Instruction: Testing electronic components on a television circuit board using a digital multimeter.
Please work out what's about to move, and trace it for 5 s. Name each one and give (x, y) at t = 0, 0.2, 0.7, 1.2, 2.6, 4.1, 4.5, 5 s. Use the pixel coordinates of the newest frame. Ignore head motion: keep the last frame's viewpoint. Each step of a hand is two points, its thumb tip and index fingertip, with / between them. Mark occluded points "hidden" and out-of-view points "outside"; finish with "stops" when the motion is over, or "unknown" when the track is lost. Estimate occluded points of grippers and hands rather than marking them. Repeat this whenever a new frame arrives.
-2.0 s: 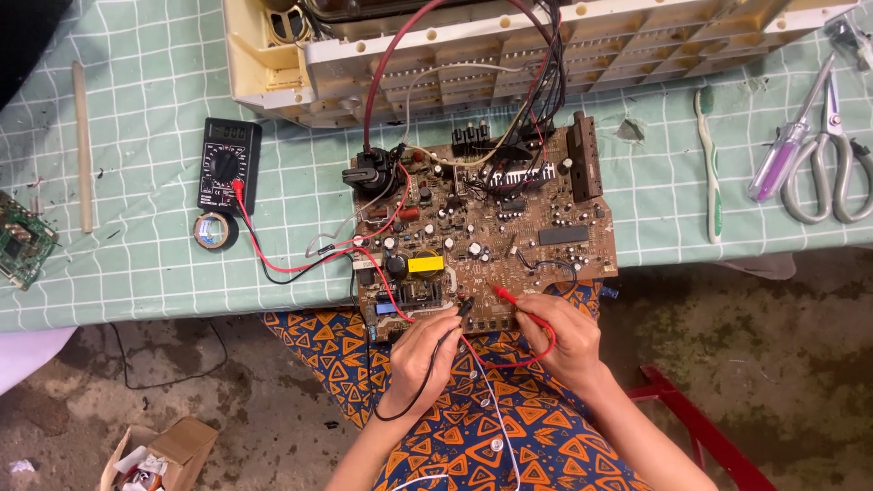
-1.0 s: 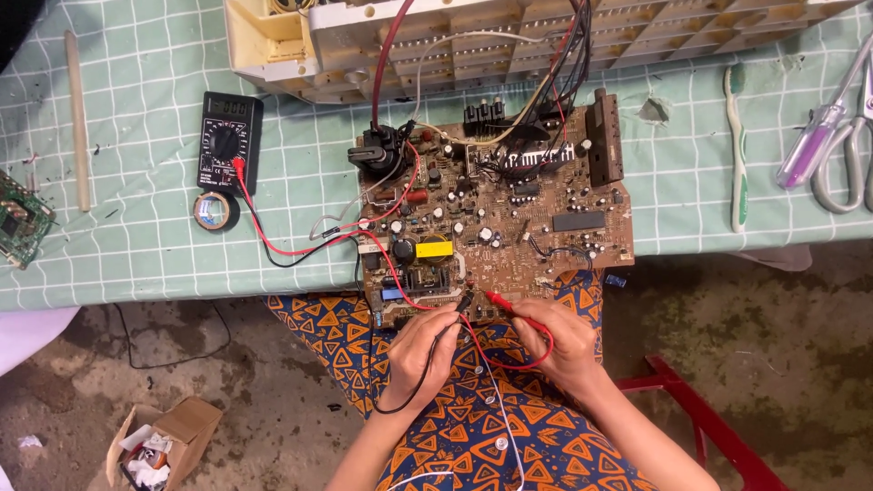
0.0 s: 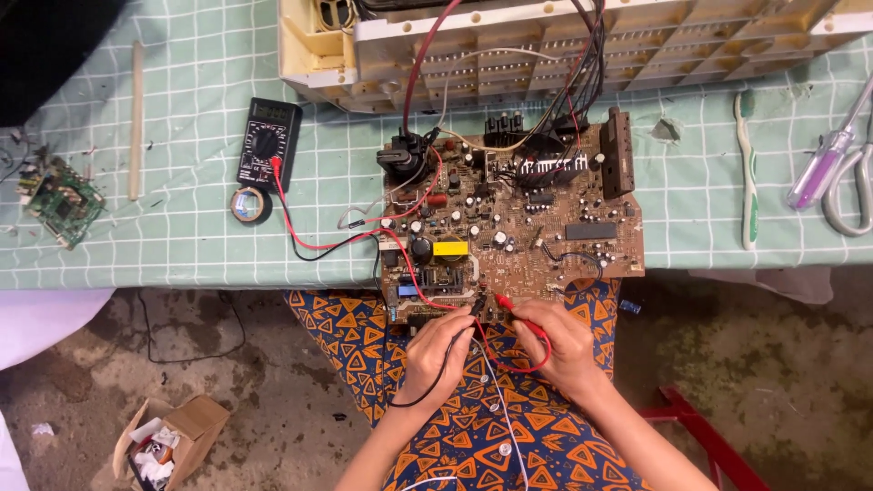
red multimeter probe: (516, 311) (516, 314) (523, 316) (538, 317) (576, 300) (573, 300) (571, 300) (581, 304)
black multimeter probe: (471, 315) (472, 320) (460, 330) (471, 319) (513, 304) (513, 305) (520, 303) (527, 306)
left hand: (470, 332)/(472, 317) (471, 337)/(474, 321) (460, 337)/(465, 327) (466, 334)/(470, 321) (512, 319)/(513, 307) (512, 319)/(514, 308) (515, 319)/(518, 307) (522, 322)/(525, 310)
right hand: (515, 323)/(515, 312) (515, 328)/(516, 315) (527, 322)/(523, 314) (539, 327)/(541, 315) (582, 297)/(579, 305) (577, 298)/(575, 303) (573, 298)/(573, 301) (586, 303)/(583, 309)

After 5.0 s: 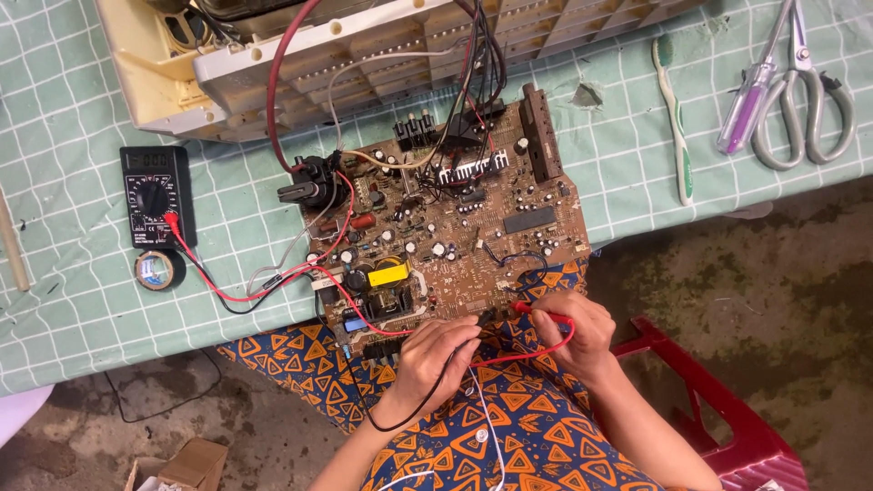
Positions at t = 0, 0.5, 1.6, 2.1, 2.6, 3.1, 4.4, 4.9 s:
red multimeter probe: (533, 310) (536, 313) (536, 311) (538, 307) (537, 305) (536, 304) (530, 304) (516, 305)
black multimeter probe: (479, 325) (483, 326) (483, 324) (479, 322) (484, 319) (483, 318) (475, 320) (459, 316)
left hand: (477, 342)/(478, 330) (484, 343)/(484, 331) (483, 341)/(482, 331) (480, 337)/(481, 325) (484, 333)/(485, 321) (483, 334)/(485, 322) (476, 336)/(472, 324) (460, 331)/(459, 322)
right hand: (537, 309)/(536, 313) (540, 312)/(540, 315) (540, 311)/(540, 313) (543, 311)/(540, 308) (540, 310)/(539, 305) (541, 307)/(538, 304) (531, 306)/(530, 299) (512, 310)/(515, 302)

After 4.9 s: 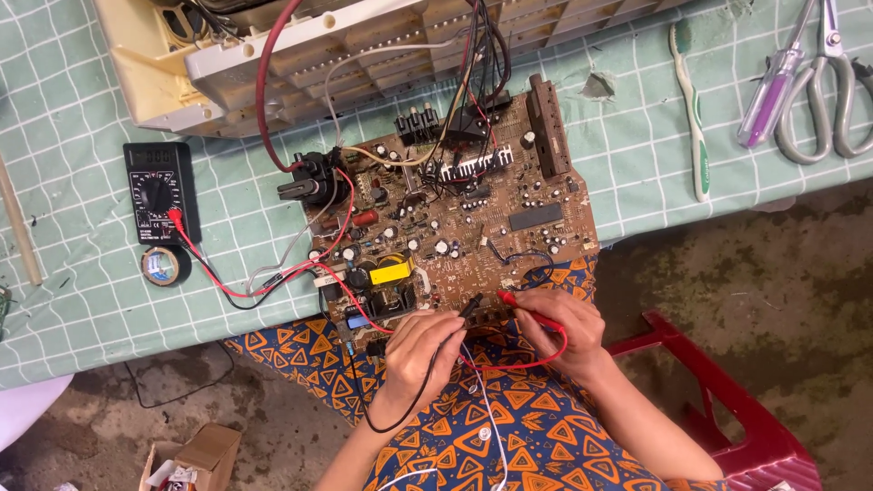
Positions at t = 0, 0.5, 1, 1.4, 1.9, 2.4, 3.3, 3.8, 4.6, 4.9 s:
right hand: (517, 310)/(520, 302) (505, 310)/(508, 304) (504, 310)/(506, 303) (508, 307)/(509, 302) (510, 302)/(513, 298) (505, 301)/(509, 302) stops

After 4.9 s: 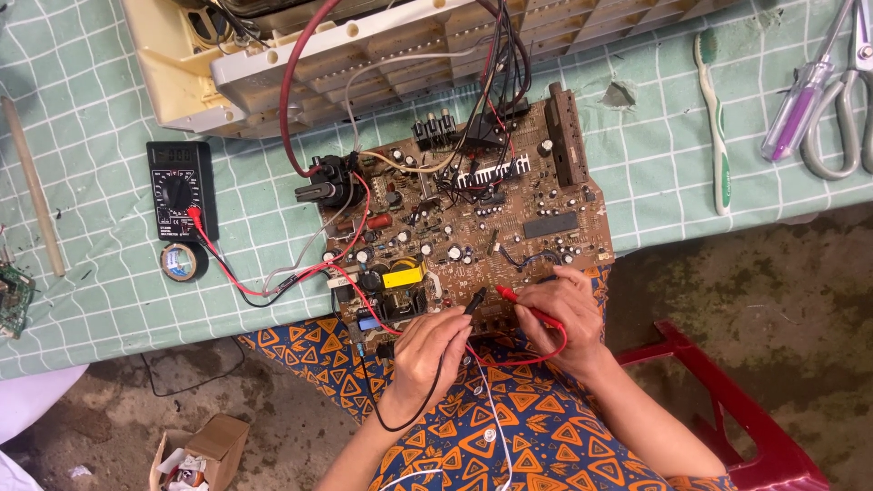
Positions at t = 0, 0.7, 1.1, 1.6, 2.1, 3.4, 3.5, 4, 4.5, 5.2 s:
right hand: (519, 304)/(520, 306) (518, 303)/(520, 305) (517, 295)/(516, 296) (525, 299)/(523, 295) (528, 299)/(526, 295) (523, 302)/(518, 297) (524, 301)/(519, 297) (523, 297)/(519, 292) (526, 285)/(522, 287) (518, 288)/(516, 291)

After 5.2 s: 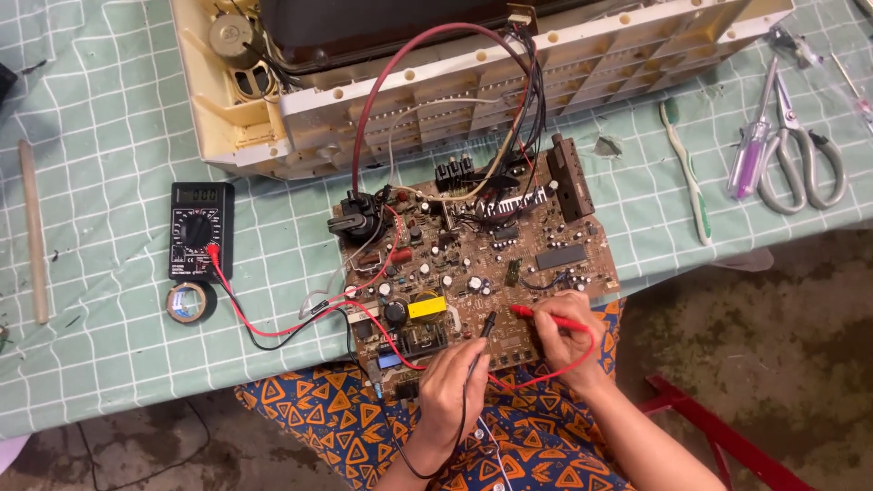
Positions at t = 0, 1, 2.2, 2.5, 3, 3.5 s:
red multimeter probe: (546, 316) (547, 317) (519, 365) stops
black multimeter probe: (482, 341) (486, 335) (457, 378) (461, 372) stops
left hand: (487, 357)/(484, 340) (491, 354)/(486, 339) (462, 397)/(457, 385) (467, 389)/(463, 379) stops
right hand: (540, 312)/(536, 317) (538, 313)/(535, 313) (507, 365)/(507, 363) stops

